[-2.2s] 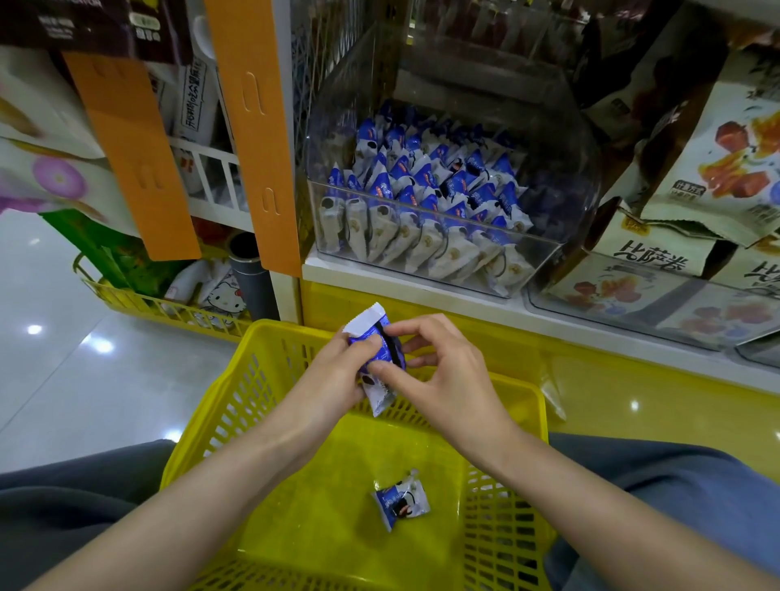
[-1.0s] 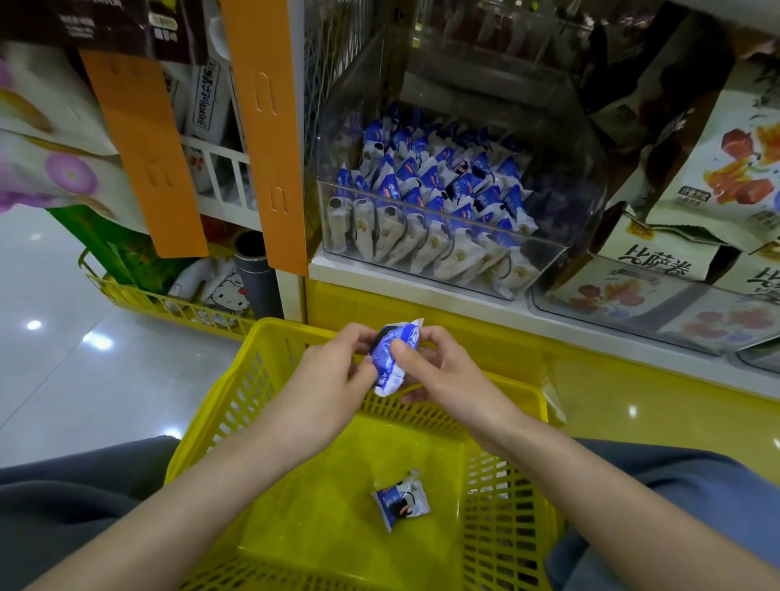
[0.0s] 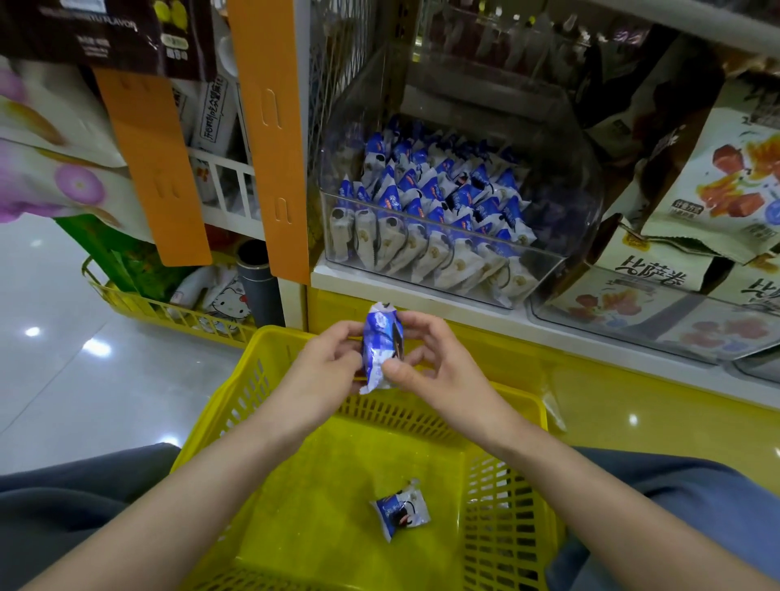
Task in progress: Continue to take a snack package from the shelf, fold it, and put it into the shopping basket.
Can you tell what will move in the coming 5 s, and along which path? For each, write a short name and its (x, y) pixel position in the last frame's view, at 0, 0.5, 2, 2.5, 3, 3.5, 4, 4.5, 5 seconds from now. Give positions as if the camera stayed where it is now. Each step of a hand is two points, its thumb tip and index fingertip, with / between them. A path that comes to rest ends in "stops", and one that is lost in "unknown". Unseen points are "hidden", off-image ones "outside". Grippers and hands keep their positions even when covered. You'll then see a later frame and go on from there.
blue and white cookie packet: (380, 347) (379, 339) (317, 219) (308, 234) (327, 214) (401, 106) (372, 170) (372, 163) hidden
blue and white cookie packet: hidden hidden hidden (384, 166) (337, 290) (323, 274) (317, 260) (325, 264) (354, 299)
left hand: (366, 352)/(388, 333) (367, 310)/(390, 320) (317, 228)/(309, 215) (312, 237)/(303, 228) (350, 255)/(341, 230) (332, 252)/(341, 237) (325, 243)/(326, 222) (335, 245)/(329, 220) (362, 276)/(365, 252)
right hand: (377, 363)/(391, 317) (380, 362)/(386, 325) (378, 157)/(399, 169) (396, 114)/(390, 120) (356, 194)/(350, 202) (415, 94)/(416, 118) (370, 165)/(390, 168) (357, 146)/(384, 165) (355, 263)/(347, 266)

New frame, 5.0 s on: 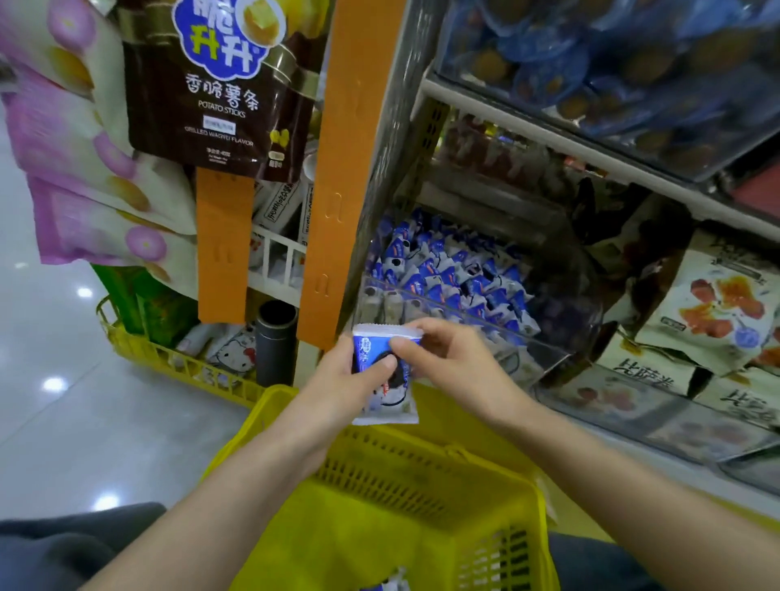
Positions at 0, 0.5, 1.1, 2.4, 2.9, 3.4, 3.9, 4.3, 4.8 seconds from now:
blue and white cookie packet: (385, 374) (404, 421) (432, 382) (422, 431) (392, 388) (417, 400) (413, 410) (399, 422) (411, 414)
left hand: (396, 354)/(397, 331) (406, 374)/(397, 402) (411, 397)/(412, 386) (397, 390)/(401, 394) (393, 382)/(405, 380) (420, 403)/(417, 374) (402, 404)/(409, 377) (385, 391)/(392, 409) (398, 413)/(414, 382)
right hand: (391, 341)/(383, 343) (420, 387)/(413, 387) (466, 364)/(462, 366) (429, 391)/(430, 398) (407, 427)/(405, 417) (421, 398)/(419, 400) (412, 407)/(411, 379) (392, 425)/(401, 394) (406, 409)/(413, 385)

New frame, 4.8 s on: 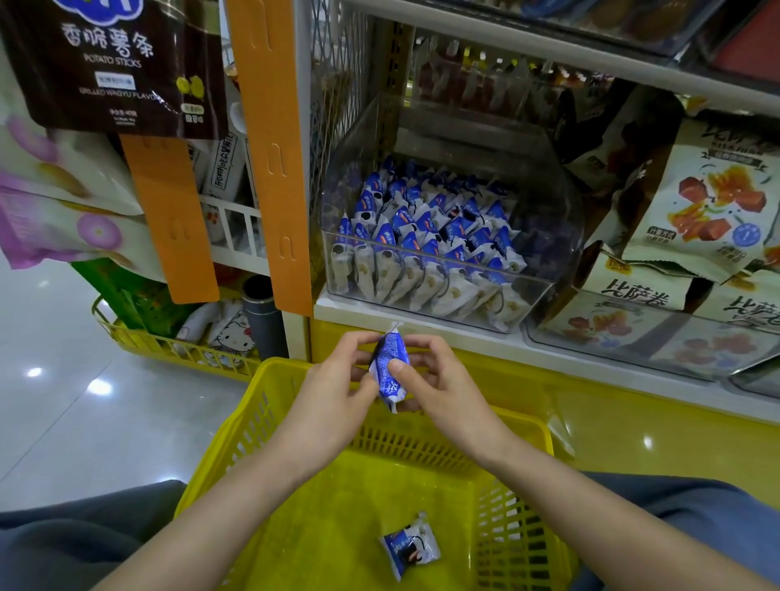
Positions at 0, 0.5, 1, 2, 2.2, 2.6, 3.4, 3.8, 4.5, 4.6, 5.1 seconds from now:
blue and white cookie packet: (391, 367) (377, 352) (367, 311) (320, 274) (318, 275) (334, 242) (384, 195) (387, 206) (386, 206) hidden hidden
blue and white cookie packet: hidden hidden hidden (418, 168) (386, 182) (318, 297) (297, 277) (298, 270) (297, 272) (307, 276) (363, 332)
left hand: (378, 367)/(390, 334) (352, 325)/(378, 325) (371, 311)/(381, 304) (317, 267)/(325, 266) (312, 252)/(334, 266) (339, 284)/(353, 257) (310, 257)/(323, 243) (311, 246)/(323, 231) (308, 250)/(313, 240) (318, 254)/(319, 248) (376, 329)/(370, 301)
right hand: (385, 362)/(393, 338) (375, 372)/(379, 350) (391, 332)/(377, 315) (431, 142)/(431, 147) (402, 159)/(395, 163) (363, 244)/(366, 231) (393, 193)/(401, 203) (386, 206)/(403, 211) (377, 197)/(384, 215) (382, 175)/(388, 185) (368, 295)/(362, 305)

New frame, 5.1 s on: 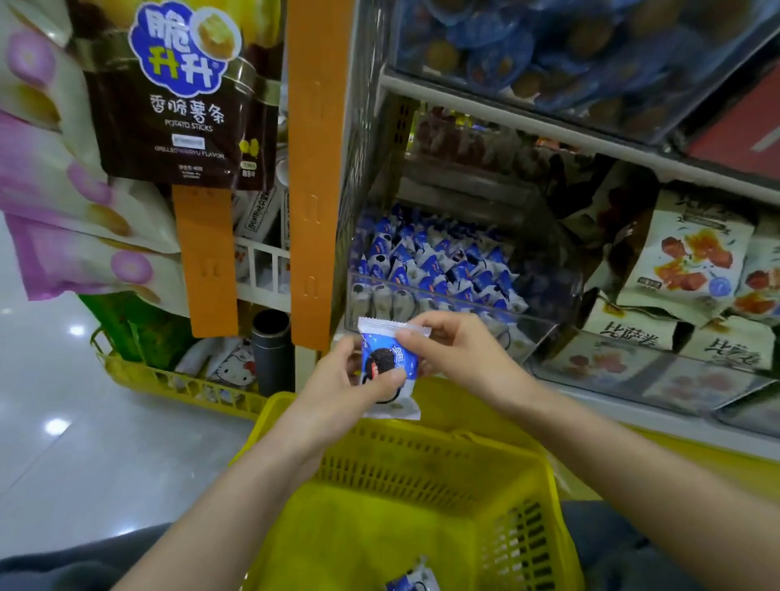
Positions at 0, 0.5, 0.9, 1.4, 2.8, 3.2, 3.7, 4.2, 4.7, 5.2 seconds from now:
blue and white cookie packet: (390, 368) (410, 430) (413, 374) (407, 392) (396, 364) (420, 367) (415, 387) (418, 392) (420, 394) (393, 371)
left hand: (403, 365)/(394, 338) (404, 375)/(408, 393) (394, 368)/(393, 364) (381, 361)/(392, 364) (390, 366)/(395, 350) (421, 386)/(417, 361) (395, 382)/(408, 366) (398, 392)/(413, 376) (427, 390)/(433, 375) (381, 345)/(401, 356)
right hand: (395, 333)/(390, 343) (407, 385)/(408, 387) (439, 375)/(439, 369) (409, 411)/(403, 393) (421, 377)/(420, 360) (427, 366)/(413, 364) (407, 387)/(409, 367) (410, 386)/(409, 369) (395, 415)/(417, 369) (417, 382)/(400, 371)

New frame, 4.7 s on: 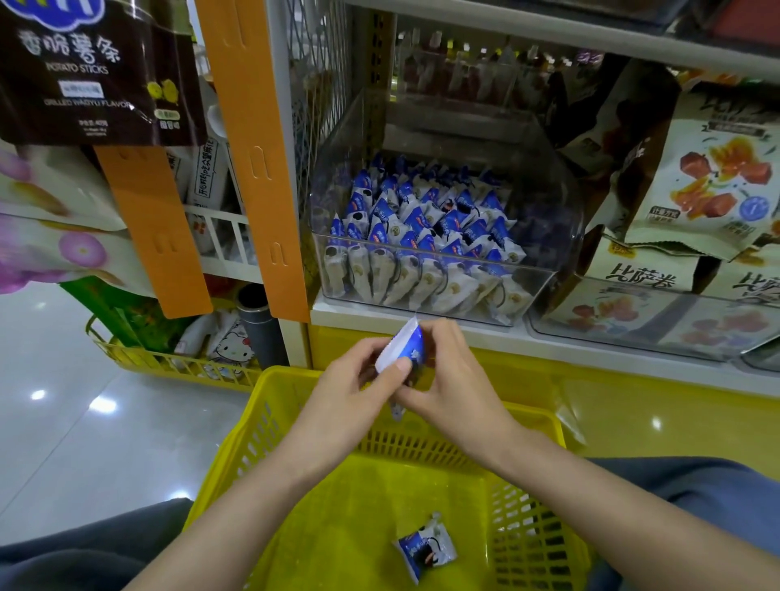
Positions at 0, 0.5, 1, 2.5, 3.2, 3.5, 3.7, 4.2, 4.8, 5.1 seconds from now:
blue and white cookie packet: (402, 361) (371, 339) (330, 297) (327, 257) (421, 204) (409, 216) (404, 221) hidden hidden hidden
blue and white cookie packet: hidden hidden hidden (327, 315) (317, 309) (313, 298) (317, 294) (354, 331) (387, 396) (398, 363)
left hand: (407, 357)/(414, 340) (354, 312)/(380, 322) (337, 289)/(343, 276) (350, 306)/(358, 267) (336, 290)/(319, 258) (331, 274)/(313, 238) (331, 273)/(322, 253) (367, 309)/(360, 291) (384, 350)/(374, 370) (403, 357)/(396, 345)
right hand: (376, 386)/(400, 335) (398, 348)/(380, 337) (428, 179)/(421, 166) (355, 273)/(343, 258) (423, 206)/(442, 204) (406, 220)/(421, 223) (394, 213)/(417, 218) (377, 237)/(368, 252) (389, 358)/(390, 364) (423, 331)/(421, 343)

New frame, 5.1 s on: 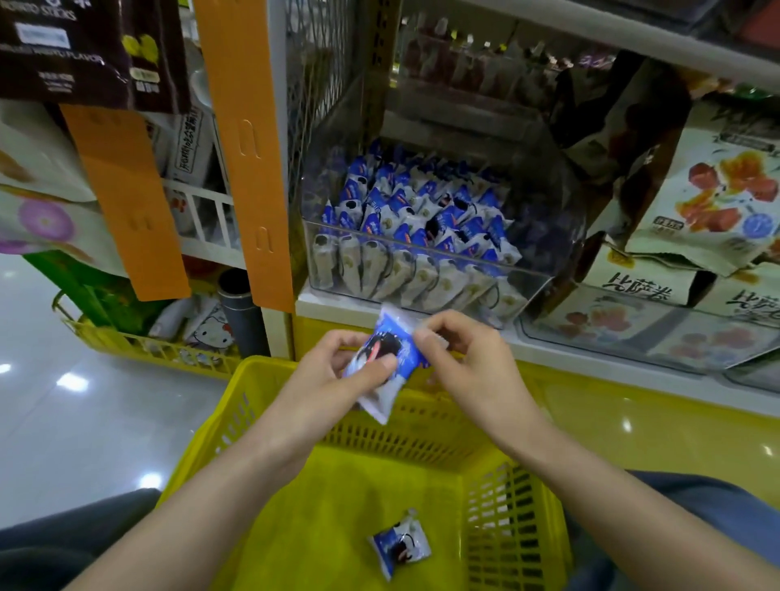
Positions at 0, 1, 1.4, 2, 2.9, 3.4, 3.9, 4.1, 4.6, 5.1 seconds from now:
blue and white cookie packet: (385, 362) (373, 400) (389, 381) (367, 353) (385, 357) (379, 368) (368, 391) (371, 387) (375, 357) (378, 334)
left hand: (391, 357)/(384, 343) (376, 348)/(377, 370) (363, 342)/(364, 342) (365, 340)/(378, 327) (359, 366)/(375, 332) (365, 351)/(367, 329) (365, 349)/(352, 358) (362, 341)/(359, 360) (352, 330)/(377, 346) (378, 326)/(389, 326)
right hand: (413, 330)/(411, 343) (379, 357)/(377, 361) (399, 341)/(399, 344) (390, 356)/(393, 343) (376, 361)/(382, 342) (366, 375)/(373, 349) (355, 394)/(359, 367) (352, 394)/(369, 358) (374, 362)/(388, 322) (391, 355)/(389, 338)

